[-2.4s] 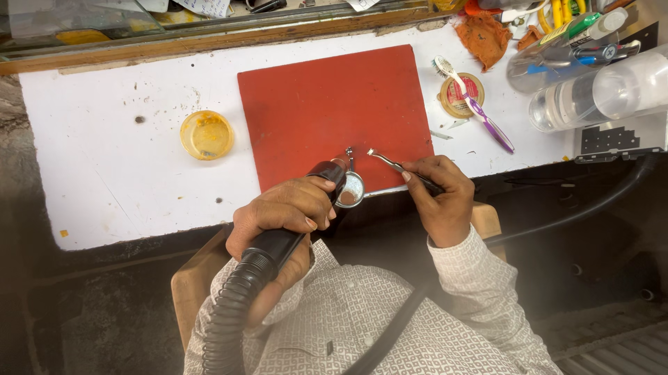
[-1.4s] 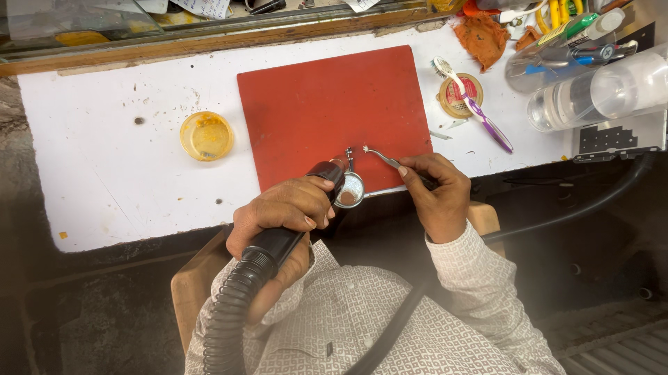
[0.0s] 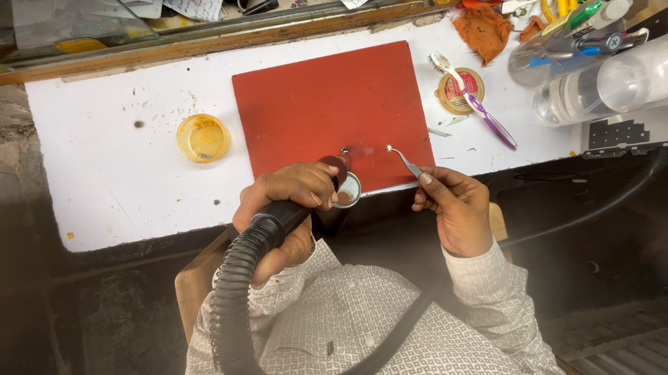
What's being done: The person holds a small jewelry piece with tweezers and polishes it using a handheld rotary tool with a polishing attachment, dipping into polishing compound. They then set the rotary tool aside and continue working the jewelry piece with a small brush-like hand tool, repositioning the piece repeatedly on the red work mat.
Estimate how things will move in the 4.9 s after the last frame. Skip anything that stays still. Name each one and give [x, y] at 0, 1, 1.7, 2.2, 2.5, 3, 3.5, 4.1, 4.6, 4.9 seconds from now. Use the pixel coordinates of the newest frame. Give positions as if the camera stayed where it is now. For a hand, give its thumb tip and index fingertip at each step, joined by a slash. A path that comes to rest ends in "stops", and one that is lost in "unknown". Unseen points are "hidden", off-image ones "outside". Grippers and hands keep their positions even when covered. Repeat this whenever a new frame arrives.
curved metal tweezers: [413, 170] [397, 165] [382, 171] stops
tiny silver metal component: [389, 148] [371, 145] [353, 151] stops
left hand: [257, 287]/[306, 197] [252, 275]/[302, 184] [258, 284]/[295, 197] [253, 285]/[299, 197] [257, 285]/[297, 197] [257, 286]/[300, 197] [256, 289]/[300, 200] [258, 289]/[301, 198] stops
right hand: [427, 179]/[419, 171] [410, 172]/[404, 171] [393, 174]/[387, 177] [394, 174]/[387, 176] [393, 173]/[386, 174] [393, 177]/[386, 177] stops

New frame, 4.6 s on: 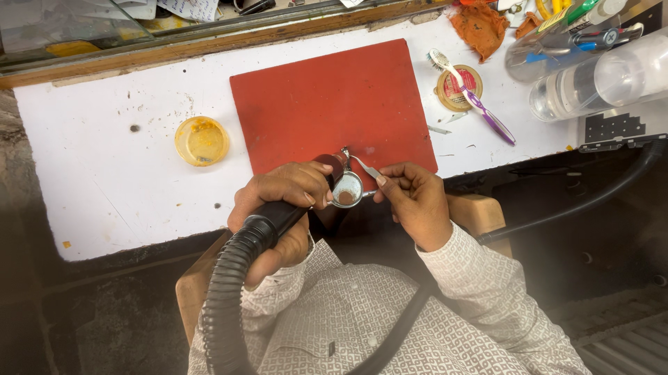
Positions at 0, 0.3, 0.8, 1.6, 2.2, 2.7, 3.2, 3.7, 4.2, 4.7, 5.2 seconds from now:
black hot air gun with ribbed hose: [290, 202] [291, 202] [287, 200] [289, 199] [285, 197] [287, 199] [279, 209] [278, 217] [270, 226] stops
left hand: [257, 283]/[298, 197] [257, 283]/[298, 197] [253, 280]/[293, 194] [252, 281]/[298, 192] [248, 277]/[293, 190] [246, 280]/[295, 194] [244, 290]/[283, 203] [308, 215]/[287, 208] [306, 228]/[278, 222] [302, 227]/[281, 221] [301, 229]/[285, 219]

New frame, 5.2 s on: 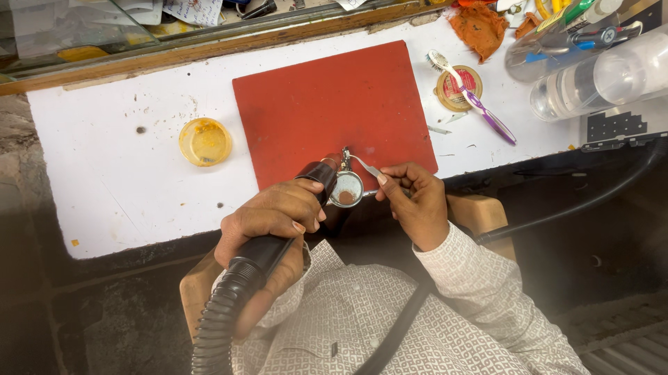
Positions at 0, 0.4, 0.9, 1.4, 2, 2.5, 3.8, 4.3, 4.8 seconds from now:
black hot air gun with ribbed hose: [281, 224] [291, 214] [293, 204] [290, 201] [290, 203] [274, 221] [184, 241] stops
curved metal tweezers: [375, 172] [375, 173] [372, 173] [372, 172] [371, 171] [371, 168] [368, 160] stops
left hand: [306, 229]/[291, 219] [295, 239]/[299, 205] [254, 284]/[299, 197] [258, 278]/[298, 194] [255, 281]/[295, 198] [304, 219]/[283, 216] [231, 295]/[157, 316] [231, 309]/[156, 318] [220, 325]/[155, 316]
right hand: [383, 177]/[381, 175] [381, 178]/[379, 177] [380, 178]/[380, 177] [379, 178]/[380, 178] [378, 178]/[378, 178] [380, 173]/[378, 172] [379, 164]/[379, 156] stops

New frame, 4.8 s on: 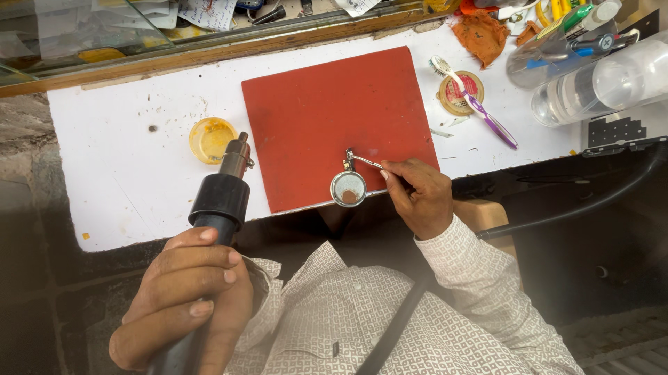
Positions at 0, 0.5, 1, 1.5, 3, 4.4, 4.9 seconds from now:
black hot air gun with ribbed hose: [213, 230] [214, 231] [215, 232] [215, 233] [239, 228] hidden outside
curved metal tweezers: [377, 165] [376, 165] [376, 165] [376, 165] [414, 165] hidden hidden
left hand: [244, 311]/[190, 298] [235, 323]/[192, 301] [240, 320]/[193, 300] [246, 313]/[195, 302] [272, 269]/[242, 255] [350, 196]/[330, 183] [278, 192]/[247, 178]
right hand: [385, 170]/[386, 162] [385, 171]/[386, 163] [385, 170]/[386, 164] [385, 170]/[386, 164] [422, 175]/[419, 164] outside outside

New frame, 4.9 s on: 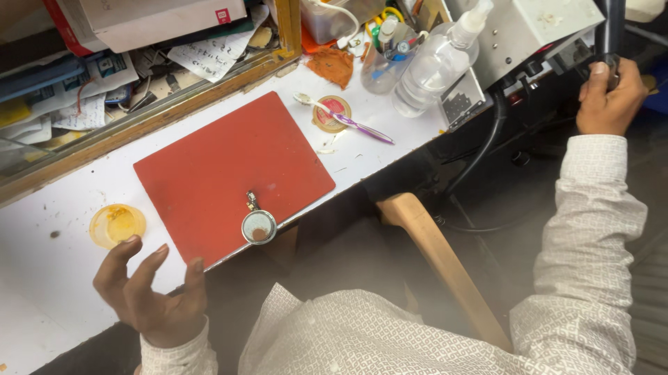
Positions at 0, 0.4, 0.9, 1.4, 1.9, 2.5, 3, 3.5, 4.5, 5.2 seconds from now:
round metal weight: [259, 227] [259, 227] [259, 227] [259, 227] [259, 227] [259, 227] [259, 227] [259, 227] [265, 225] [189, 193]
small circuit board piece: [252, 201] [252, 201] [252, 201] [252, 201] [252, 201] [252, 201] [252, 201] [252, 201] [255, 201] [258, 185]
left hand: [201, 253]/[160, 251] [211, 245]/[181, 235] [248, 234]/[227, 218] [254, 233]/[234, 219] [262, 236]/[241, 223] [306, 247]/[263, 218] [306, 240]/[270, 213] [305, 240]/[270, 214] [303, 239]/[268, 211] [220, 198]/[181, 183]
right hand: [603, 52]/[594, 57] [578, 60]/[572, 65] unknown

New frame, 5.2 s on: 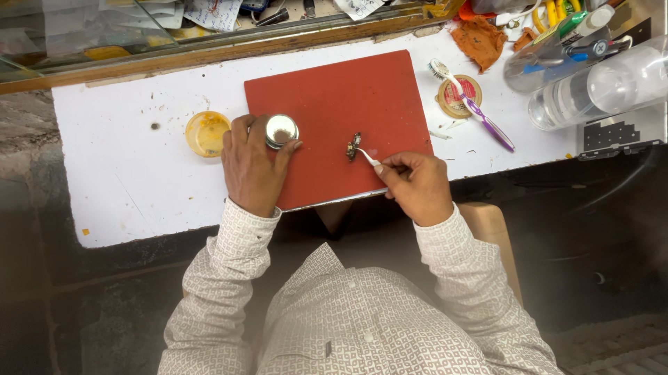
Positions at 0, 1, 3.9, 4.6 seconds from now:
curved metal tweezers: [375, 162] [401, 152] [397, 130] [381, 112]
left hand: [298, 144]/[268, 117] [329, 156]/[325, 152] [378, 125]/[378, 123] [364, 121]/[365, 116]
right hand: [378, 168]/[381, 168] [404, 161]/[408, 152] outside [637, 298]/[612, 277]

